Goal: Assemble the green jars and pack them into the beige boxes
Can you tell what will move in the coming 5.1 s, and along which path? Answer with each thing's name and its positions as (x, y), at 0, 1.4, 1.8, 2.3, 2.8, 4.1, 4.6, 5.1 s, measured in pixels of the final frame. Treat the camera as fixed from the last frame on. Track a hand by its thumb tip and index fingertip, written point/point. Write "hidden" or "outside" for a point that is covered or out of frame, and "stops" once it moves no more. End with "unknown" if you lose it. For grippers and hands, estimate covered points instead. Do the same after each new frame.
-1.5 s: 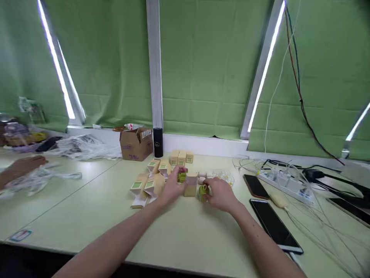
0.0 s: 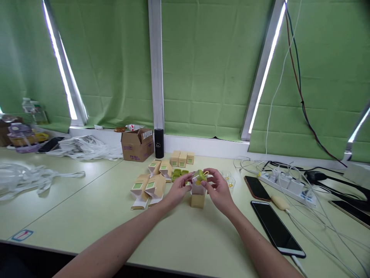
assembled green jar: (201, 178) (198, 190) (196, 192) (196, 192) (196, 192) hidden hidden hidden
left hand: (193, 189)/(199, 174) (189, 190)/(197, 173) (189, 190)/(196, 173) (192, 185)/(195, 174) (196, 190)/(194, 176) (195, 189)/(193, 187) (193, 190)/(193, 190) (192, 195)/(191, 196)
right hand: (202, 181)/(204, 173) (201, 189)/(198, 192) (201, 184)/(197, 186) (206, 184)/(205, 178) (202, 186)/(204, 178) (204, 189)/(200, 186) (202, 192)/(201, 192) (202, 195)/(200, 197)

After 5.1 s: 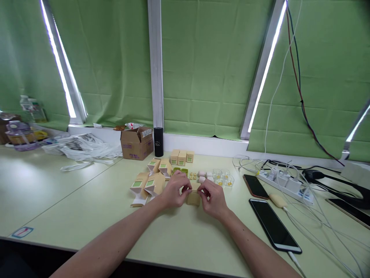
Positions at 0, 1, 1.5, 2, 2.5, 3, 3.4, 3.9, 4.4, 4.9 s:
small beige box: (194, 198) (194, 193) (195, 193) (199, 193) (196, 168) (192, 163) (193, 162) (191, 157) (191, 156) (190, 159)
left hand: (191, 193)/(190, 194) (187, 178)/(187, 186) (188, 180)/(189, 181) (196, 199)/(205, 184) (195, 169)/(201, 159) (191, 161)/(197, 156) (190, 165)/(196, 159) (194, 174)/(195, 165) (195, 171)/(196, 162) (185, 161)/(187, 161)
right hand: (201, 194)/(199, 195) (206, 192)/(202, 182) (210, 189)/(206, 182) (208, 199)/(204, 192) stops

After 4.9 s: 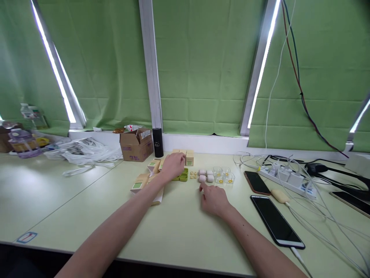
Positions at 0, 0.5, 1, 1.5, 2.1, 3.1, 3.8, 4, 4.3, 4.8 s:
green square jar cap: (183, 178) (183, 178) (185, 180) (189, 179) (196, 178) (193, 179) (181, 206) (185, 198) (190, 188) (193, 182)
left hand: (183, 161)/(186, 160) (175, 184)/(179, 187) (181, 185)/(182, 189) (185, 184)/(185, 190) (188, 183)/(193, 173) (186, 176)/(188, 184) (189, 183)/(193, 173) (189, 187)/(196, 182) (180, 175)/(185, 171) (181, 187)/(194, 175)
right hand: (206, 198)/(202, 191) (202, 196)/(201, 192) (202, 196)/(201, 192) (201, 191)/(199, 183) (198, 185)/(197, 173) (197, 186)/(196, 174) (198, 182)/(200, 181) (195, 188)/(196, 190) (199, 191)/(193, 187) (197, 186)/(195, 186)

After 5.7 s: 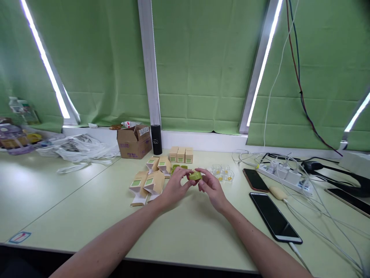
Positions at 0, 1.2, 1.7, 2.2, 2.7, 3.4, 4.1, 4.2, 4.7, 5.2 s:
green square jar cap: (195, 176) (183, 165) (184, 166) (185, 167) (191, 174) (194, 178) (194, 180) (195, 181) (193, 176) (195, 175)
left hand: (194, 180)/(194, 174) (183, 169)/(183, 164) (184, 169)/(185, 165) (187, 173)/(186, 163) (193, 180)/(191, 168) (197, 187)/(195, 172) (197, 189)/(197, 174) (197, 190)/(197, 175) (194, 184)/(194, 170) (193, 178)/(193, 169)
right hand: (198, 181)/(196, 172) (202, 188)/(195, 183) (201, 183)/(194, 181) (201, 175)/(201, 169) (205, 172)/(203, 170) (201, 178)/(197, 177) (201, 179)/(198, 182) (201, 180)/(198, 183) (202, 182)/(197, 175) (201, 182)/(197, 171)

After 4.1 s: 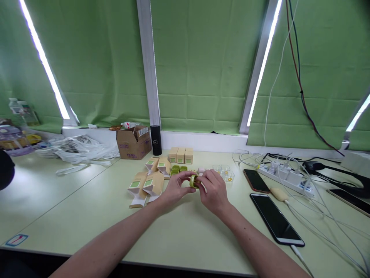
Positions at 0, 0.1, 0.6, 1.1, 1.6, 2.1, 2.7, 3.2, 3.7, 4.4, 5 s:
small yellow insert: (196, 181) (196, 182) (193, 177) (191, 177) (191, 178) (190, 176) (198, 176) hidden hidden hidden (191, 183)
left hand: (197, 191)/(196, 175) (196, 192)/(197, 176) (193, 185)/(193, 171) (193, 179)/(192, 170) (192, 178)/(190, 182) (189, 175)/(188, 180) (192, 184)/(194, 169) (192, 182)/(195, 171) (191, 182)/(194, 172) (192, 182)/(194, 171) (190, 177)/(189, 177)
right hand: (200, 181)/(197, 183) (200, 181)/(197, 184) (202, 183)/(196, 176) (200, 184)/(196, 172) (200, 185)/(196, 174) (200, 183)/(198, 173) (202, 183)/(198, 170) (201, 185)/(193, 177) (200, 184)/(193, 177) (201, 184)/(193, 179) (200, 186)/(196, 171)

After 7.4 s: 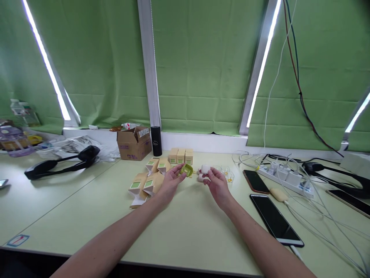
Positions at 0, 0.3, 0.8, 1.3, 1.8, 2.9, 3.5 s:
green square jar cap: (187, 170) (187, 170) (189, 173) (191, 176) stops
white round jar insert: (205, 169) (202, 174) (200, 175) (198, 178) stops
left hand: (187, 174)/(185, 164) (188, 173)/(187, 165) (188, 172)/(192, 170) (192, 176)/(192, 171) (194, 179)/(193, 173) (195, 181)/(195, 169) (197, 180)/(198, 171)
right hand: (208, 170)/(204, 169) (204, 176)/(204, 170) (200, 174)/(200, 171) (197, 176)/(197, 172) (196, 176)/(195, 172) (197, 177)/(198, 178) (199, 184)/(193, 175)

